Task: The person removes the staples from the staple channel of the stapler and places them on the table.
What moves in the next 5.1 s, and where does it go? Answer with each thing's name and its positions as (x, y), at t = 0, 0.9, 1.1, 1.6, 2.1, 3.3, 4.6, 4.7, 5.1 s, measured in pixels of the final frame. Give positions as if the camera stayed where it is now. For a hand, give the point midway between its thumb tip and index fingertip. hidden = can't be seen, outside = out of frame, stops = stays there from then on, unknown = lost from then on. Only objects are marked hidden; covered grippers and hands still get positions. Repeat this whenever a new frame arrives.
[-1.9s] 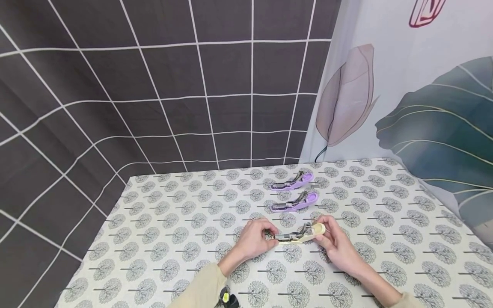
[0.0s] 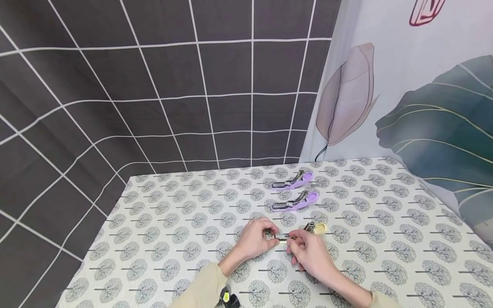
cream yellow stapler: (297, 236) (307, 228) (307, 228) (307, 228) (307, 229) (290, 237) (298, 236) stops
silver strip of staples: (283, 235) (282, 236) (282, 236) (286, 233) (288, 234) (300, 228) (318, 222) (321, 222) (331, 222)
right hand: (290, 240) (287, 239) (286, 240) (284, 238) (284, 238) (297, 232) (325, 223) (327, 223) (336, 223)

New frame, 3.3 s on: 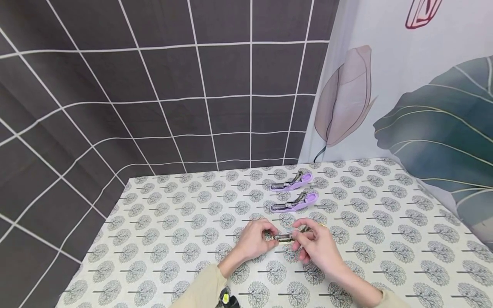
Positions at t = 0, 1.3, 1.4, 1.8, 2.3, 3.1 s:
silver strip of staples: (299, 229) (317, 223) (321, 223) (330, 223) (336, 228) (332, 235)
right hand: (296, 233) (324, 224) (326, 223) (335, 224) (340, 230) (339, 237)

